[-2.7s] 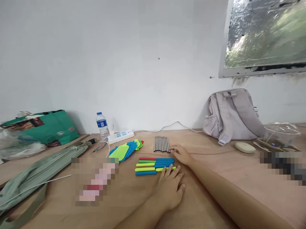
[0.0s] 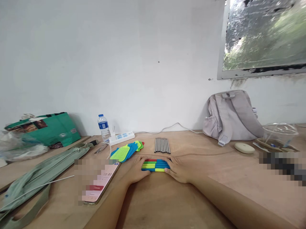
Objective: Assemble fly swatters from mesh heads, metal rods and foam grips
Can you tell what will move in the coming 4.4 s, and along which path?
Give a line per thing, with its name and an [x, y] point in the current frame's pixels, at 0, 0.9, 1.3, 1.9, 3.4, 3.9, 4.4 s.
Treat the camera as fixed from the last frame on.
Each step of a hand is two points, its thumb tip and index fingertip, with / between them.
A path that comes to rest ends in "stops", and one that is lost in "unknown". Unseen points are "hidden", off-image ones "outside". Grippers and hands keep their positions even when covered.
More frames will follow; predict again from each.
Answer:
left hand: [147, 172]/[153, 160] [147, 175]/[151, 165] [152, 176]/[156, 163] [153, 177]/[155, 163] [150, 178]/[156, 162] unknown
right hand: [165, 170]/[161, 159] [168, 172]/[163, 165] [167, 173]/[164, 168] [165, 172]/[164, 167] [166, 177]/[160, 167] [167, 177]/[160, 170] [168, 175]/[163, 165]

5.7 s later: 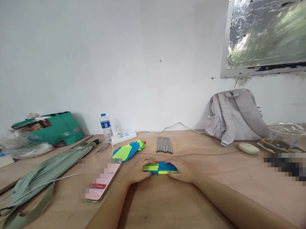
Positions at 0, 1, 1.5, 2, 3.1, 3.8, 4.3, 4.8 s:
yellow mesh swatter head: [123, 152] [123, 152] [123, 152] [122, 151] [128, 149] [156, 155] [159, 159] [159, 159]
telescopic metal rod: [171, 145] [171, 145] [171, 145] [171, 145] [176, 146] [192, 141] [186, 154] [185, 154]
bunch of colored foam grips: [159, 166] [159, 166] [159, 166] [171, 166] stops
left hand: [149, 174]/[157, 165] [149, 175]/[157, 165] [151, 175]/[158, 165] [130, 157]/[133, 148] [130, 154]/[137, 148] [150, 146]/[144, 143] [155, 149]/[150, 145] [155, 149]/[150, 146]
right hand: [169, 175]/[165, 165] [169, 174]/[165, 164] [169, 172]/[165, 162] [183, 153]/[179, 150] [181, 154]/[182, 154] [203, 145]/[199, 149] [197, 149]/[199, 156] [198, 148]/[200, 155]

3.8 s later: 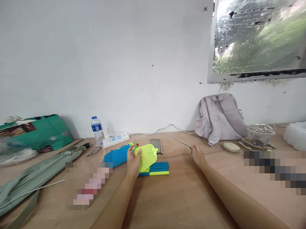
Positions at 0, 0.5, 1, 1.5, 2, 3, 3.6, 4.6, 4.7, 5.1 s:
yellow mesh swatter head: [147, 156] [149, 160] [149, 161] [149, 161] [149, 162] [147, 162] [144, 162] [135, 152] [133, 153] [118, 159]
telescopic metal rod: [182, 142] [175, 155] [175, 154] [175, 155] [176, 155] [176, 157] [173, 158] [163, 158] [162, 159] [151, 149]
left hand: [142, 148]/[136, 145] [147, 151]/[142, 147] [147, 151]/[142, 148] [147, 152]/[144, 149] [154, 158]/[153, 153] [154, 159]/[150, 155] [150, 159]/[146, 152] [161, 160]/[165, 155] [159, 160]/[162, 157] [146, 153]/[147, 150]
right hand: [192, 145]/[189, 149] [186, 149]/[189, 156] [187, 149]/[189, 155] [187, 149]/[190, 155] [186, 151]/[189, 153] [181, 155]/[183, 160] [179, 156]/[180, 161] [173, 158]/[172, 163] [172, 159]/[171, 163] [171, 167]/[171, 166]

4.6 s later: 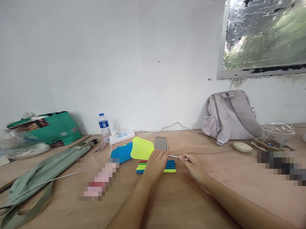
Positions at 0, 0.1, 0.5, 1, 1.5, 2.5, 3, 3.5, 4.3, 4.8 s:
yellow mesh swatter head: [142, 149] [141, 150] [125, 155] [127, 158] [129, 161] [129, 160] [132, 160] [134, 160] [135, 157] [137, 159]
telescopic metal rod: [170, 156] [169, 157] [157, 147] [158, 149] [160, 154] [161, 155] [164, 156] [166, 157] [167, 154] [169, 155]
yellow foam grip: [168, 170] [168, 170] [168, 170] [166, 172] [166, 172] [170, 165] [183, 159] [185, 158] [188, 157] [190, 153]
left hand: [168, 158]/[171, 153] [166, 158]/[168, 155] [152, 150]/[153, 148] [152, 152]/[153, 151] [154, 156]/[156, 155] [156, 157]/[157, 155] [157, 158]/[159, 156] [158, 159]/[160, 157] [161, 156]/[162, 155] [163, 157]/[164, 157]
right hand: [180, 156]/[178, 161] [179, 157]/[177, 162] [178, 165]/[178, 165] [178, 175]/[173, 173] [178, 176]/[172, 174] [181, 163]/[177, 169] [185, 154]/[186, 163] unknown

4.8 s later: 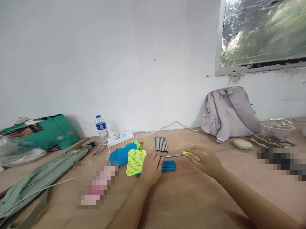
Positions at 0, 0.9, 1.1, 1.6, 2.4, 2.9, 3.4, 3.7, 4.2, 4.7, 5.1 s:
yellow mesh swatter head: [136, 162] [136, 165] [140, 168] [141, 173] [141, 162] [142, 160] [137, 158] [134, 154] stops
telescopic metal rod: [169, 156] [171, 161] [172, 163] [174, 167] [171, 162] [172, 161] [170, 160] [171, 156] [173, 161] [174, 158] [175, 159]
yellow foam grip: [190, 154] [190, 160] [186, 163] [187, 165] [181, 164] [186, 161] [192, 163] [196, 163] [203, 165] [205, 160] [207, 163]
left hand: [162, 159]/[164, 158] [167, 163]/[168, 161] [171, 166]/[171, 160] [174, 169]/[170, 169] [171, 165]/[170, 161] [166, 163]/[167, 163] [160, 161]/[162, 161] [154, 158]/[157, 156] [171, 163]/[167, 162] [169, 163]/[169, 158] [172, 164]/[172, 156]
right hand: [187, 155]/[184, 154] [187, 163]/[185, 159] [185, 166]/[180, 161] [185, 167]/[183, 166] [179, 166]/[174, 161] [181, 164]/[182, 163] [183, 160]/[183, 161] [190, 156]/[189, 157] [181, 166]/[182, 165] [187, 160]/[187, 163] [187, 161]/[190, 166]

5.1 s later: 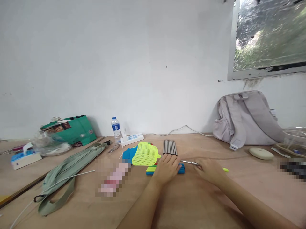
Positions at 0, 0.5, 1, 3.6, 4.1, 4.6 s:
yellow mesh swatter head: [145, 154] [133, 153] [118, 154] [112, 155] [101, 157] [125, 150]
telescopic metal rod: [184, 161] [180, 156] [179, 154] [192, 163] [184, 165] [182, 161]
yellow foam grip: [218, 168] [227, 159] [245, 154] hidden [271, 173] [233, 172]
left hand: [181, 165]/[181, 158] [163, 157]/[165, 155] [149, 154]/[150, 153] [103, 152]/[106, 147] [101, 156]/[98, 154] [120, 147]/[117, 145]
right hand: [197, 165]/[199, 170] [205, 158]/[210, 162] [222, 153]/[229, 157] unknown

